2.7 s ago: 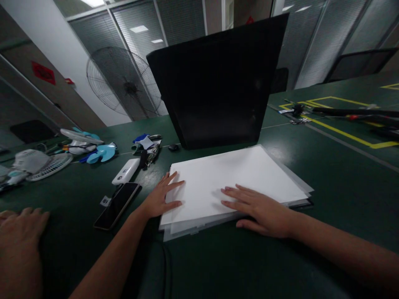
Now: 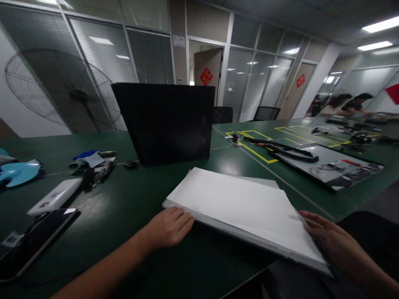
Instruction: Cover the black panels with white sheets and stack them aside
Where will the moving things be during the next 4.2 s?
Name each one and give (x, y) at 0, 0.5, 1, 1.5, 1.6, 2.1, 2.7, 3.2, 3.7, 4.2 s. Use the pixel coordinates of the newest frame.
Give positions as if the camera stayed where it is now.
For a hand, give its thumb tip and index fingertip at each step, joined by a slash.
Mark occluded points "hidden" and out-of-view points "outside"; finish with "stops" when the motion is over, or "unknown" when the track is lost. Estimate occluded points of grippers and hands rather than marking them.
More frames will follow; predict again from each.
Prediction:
glossy black panel: (234, 218) (262, 212) (260, 201) (257, 196) (256, 199) (218, 209) (171, 208) (168, 196) (172, 189) (172, 189)
opaque white sheet: (237, 206) (269, 194) (269, 174) (264, 169) (269, 168) (265, 170) (247, 172) stops
frosted translucent sheet: (237, 208) (268, 197) (269, 181) (268, 175) (272, 176) (268, 172) (258, 172) (258, 173) (185, 199) (172, 192)
glossy clear film: hidden hidden hidden hidden (253, 190) (248, 176) (222, 168) stops
left hand: (189, 223)/(194, 223) (219, 190)/(228, 186) (229, 181)/(231, 180) (231, 180)/(236, 177) (230, 183)/(234, 181) (176, 216)/(185, 208) (156, 250)/(164, 231) (144, 240)/(150, 208) (121, 209)/(129, 194) (118, 206)/(119, 189)

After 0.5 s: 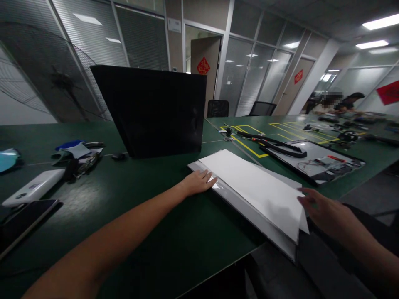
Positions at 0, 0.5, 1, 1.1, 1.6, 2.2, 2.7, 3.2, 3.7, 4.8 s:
glossy black panel: (246, 203) (246, 193) (244, 188) (242, 192) (203, 201) (155, 200) (153, 188) (157, 181) stops
opaque white sheet: (252, 187) (253, 167) (249, 162) (254, 161) (252, 164) (233, 165) (233, 165) (233, 165) (233, 165) (241, 160)
frosted translucent sheet: (252, 189) (255, 174) (255, 169) (259, 170) (257, 166) (246, 166) (247, 166) (170, 191) (158, 184) (168, 186)
glossy clear film: hidden hidden hidden (235, 182) (233, 169) (207, 160) stops
left hand: (207, 183)/(216, 179) (218, 174)/(220, 173) (219, 173)/(225, 170) (218, 176)/(223, 174) (161, 208)/(171, 200) (139, 241)/(149, 222) (126, 231)/(135, 201) (101, 201)/(112, 186) (99, 198)/(102, 181) (116, 202)/(116, 192)

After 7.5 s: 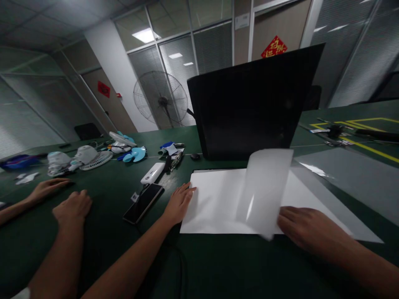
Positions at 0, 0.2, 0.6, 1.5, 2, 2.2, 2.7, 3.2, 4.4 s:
opaque white sheet: (228, 202) (228, 202) (228, 202) (228, 202) (228, 202) (228, 202) (228, 202) (228, 202) (244, 196)
frosted translucent sheet: (293, 195) (263, 198) (251, 204) (251, 204) (251, 204) (251, 204) (251, 204) (251, 204) (251, 199)
glossy clear film: (355, 179) (355, 179) (355, 179) outside (342, 209) (296, 209) (268, 204) (253, 202) (257, 200)
left hand: (191, 192)/(196, 189) (191, 192)/(195, 188) (199, 204)/(191, 186) (199, 199)/(188, 175) (198, 199)/(193, 178) (196, 196)/(198, 191) (200, 203)/(196, 186) (195, 200)/(195, 187) (200, 232)/(205, 200)
right hand: (287, 224)/(271, 216) (278, 228)/(263, 221) (304, 196)/(295, 182) (370, 180)/(363, 183) (299, 204)/(294, 194) (273, 229)/(265, 208) (282, 219)/(273, 193) (298, 199)/(297, 182) (302, 241)/(278, 200)

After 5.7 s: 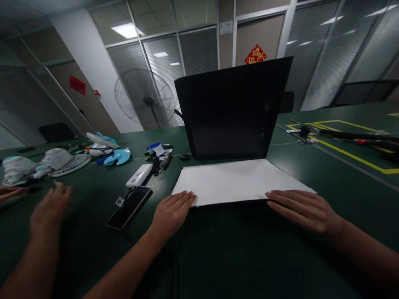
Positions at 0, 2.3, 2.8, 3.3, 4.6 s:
glossy black panel: (234, 184) hidden (291, 238) (226, 209) (235, 198)
opaque white sheet: (234, 182) hidden (349, 174) stops
frosted translucent sheet: (234, 182) hidden (345, 176) stops
glossy clear film: (234, 182) hidden (332, 186) (332, 186) (303, 188)
left hand: (188, 206)/(197, 198) (182, 196)/(185, 191) (183, 195)/(186, 192) (190, 206)/(194, 194) (189, 198)/(191, 190)

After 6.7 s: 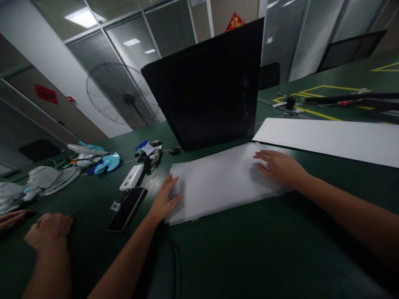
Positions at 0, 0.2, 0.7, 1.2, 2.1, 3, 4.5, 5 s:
opaque white sheet: (327, 139) (327, 139) (327, 139) (333, 140) hidden (227, 183) (217, 186) (217, 186)
frosted translucent sheet: hidden hidden hidden hidden (342, 137) (342, 137) (341, 156) (342, 156)
frosted translucent sheet: (228, 180) (224, 181) (222, 179) (219, 183) (219, 183) hidden hidden hidden
left hand: (180, 194)/(178, 179) (177, 194)/(178, 180) (177, 192)/(177, 182) (172, 192)/(173, 182) stops
right hand: (257, 167)/(254, 159) (276, 154)/(276, 153) (266, 160)/(264, 159) (283, 149)/(285, 143) unknown

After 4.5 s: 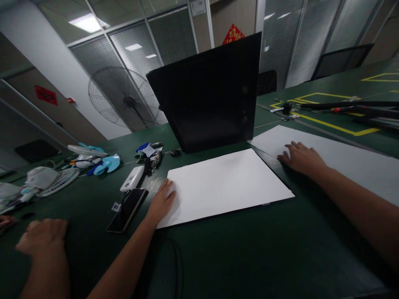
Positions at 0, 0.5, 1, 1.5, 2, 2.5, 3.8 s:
frosted translucent sheet: (334, 158) (334, 158) (263, 158) (232, 184) (225, 185) (222, 184) (219, 181)
right hand: (281, 154)/(287, 149) (291, 154)/(293, 156) (260, 179)/(244, 173) (243, 185)/(237, 174) (262, 168)/(274, 173) (255, 212)/(236, 184) (247, 211)/(232, 192)

